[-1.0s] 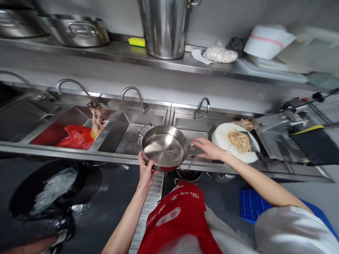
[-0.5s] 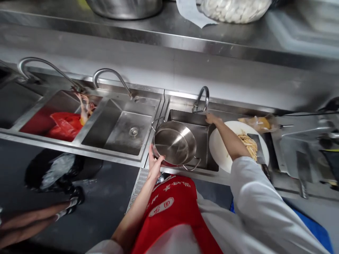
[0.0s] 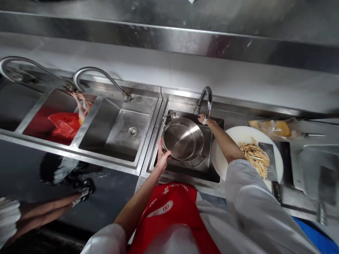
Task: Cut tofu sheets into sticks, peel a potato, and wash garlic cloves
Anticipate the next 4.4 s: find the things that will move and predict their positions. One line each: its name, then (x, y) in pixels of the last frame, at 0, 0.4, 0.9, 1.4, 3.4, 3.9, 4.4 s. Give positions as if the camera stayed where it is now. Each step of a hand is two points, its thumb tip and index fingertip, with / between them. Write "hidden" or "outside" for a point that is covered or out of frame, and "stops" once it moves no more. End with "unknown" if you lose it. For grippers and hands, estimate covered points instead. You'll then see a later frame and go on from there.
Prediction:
two-handled steel pot: (183, 140) (190, 133) (194, 136) (194, 137) (189, 140) (185, 141) (181, 138)
left hand: (171, 152)/(160, 138) (179, 144)/(170, 132) (183, 144)/(175, 130) (181, 147)/(174, 132) (175, 150)/(169, 136) (175, 149)/(168, 137) (172, 146)/(165, 135)
right hand: (197, 117)/(199, 116) (203, 126)/(201, 125) unknown

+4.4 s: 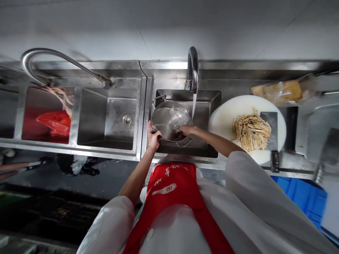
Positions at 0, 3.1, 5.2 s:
two-handled steel pot: (171, 122) (150, 119) (143, 155)
left hand: (161, 133)/(152, 122) (154, 134)/(142, 113) (136, 169)/(136, 165)
right hand: (181, 134)/(179, 134) (156, 134)/(156, 123) (180, 124)/(180, 122)

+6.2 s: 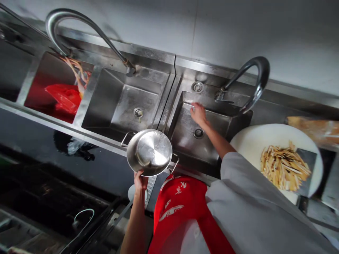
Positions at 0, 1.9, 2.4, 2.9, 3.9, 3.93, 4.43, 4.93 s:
two-handled steel pot: (149, 152) (207, 147) stops
pile of tofu sticks: (283, 167) (283, 167) hidden hidden (277, 156) (272, 155) (210, 146) (209, 148)
left hand: (144, 170)/(141, 165) (304, 178)/(286, 160) unknown
right hand: (192, 109)/(190, 106) (310, 205)/(306, 202) (330, 213)/(324, 210) (320, 209)/(312, 207) (315, 212)/(307, 210) (315, 212)/(307, 210) (323, 218)/(315, 218) (327, 224)/(322, 223)

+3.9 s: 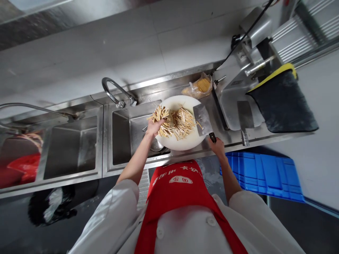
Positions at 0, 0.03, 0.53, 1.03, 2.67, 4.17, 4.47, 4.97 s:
black-handled cleaver: (203, 121) (203, 121) (202, 121) (199, 120) (187, 132) (150, 147) (148, 145) (147, 149)
pile of tofu sticks: (162, 119) (158, 120) (146, 139) (155, 142) (153, 140) stops
bunch of tofu sticks: (183, 122) (183, 122) (183, 122) (183, 122) (182, 121) (147, 140) (149, 140) hidden
left hand: (166, 120)/(163, 116) (164, 120)/(160, 117) (146, 137)/(144, 136) (149, 134)/(148, 133) (193, 135)/(187, 124) (149, 139)/(147, 139) (140, 136)/(142, 136) (148, 137)/(147, 131)
right hand: (209, 139)/(212, 141) (209, 139)/(212, 141) (207, 139)/(211, 143) (204, 140)/(209, 142) (186, 152)/(188, 156) (154, 157)/(158, 158) (155, 156)/(161, 155) (152, 156)/(157, 158)

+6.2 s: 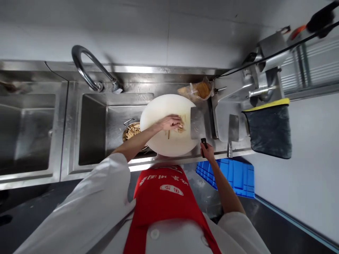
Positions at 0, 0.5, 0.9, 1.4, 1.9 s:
black-handled cleaver: (198, 124) (172, 126) (162, 129) (136, 131) (134, 134)
small bunch of tofu sticks: (177, 126) (168, 124) (158, 125) (131, 129) (126, 139)
left hand: (180, 126)/(184, 124) (179, 133)/(174, 123) (165, 131)/(163, 124) (137, 131)/(136, 125) (122, 133)/(124, 129)
right hand: (201, 143)/(203, 148) (176, 151)/(179, 155) (164, 154)/(167, 158) (144, 154)/(149, 156) (143, 155)/(151, 154)

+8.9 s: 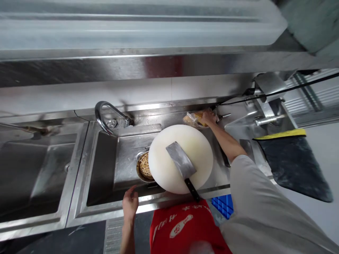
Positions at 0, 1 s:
stack of tofu sheets: (201, 118) (168, 178)
left hand: (135, 193)/(136, 187) (166, 187)/(164, 171)
right hand: (199, 119)/(205, 116) (173, 183)/(171, 168)

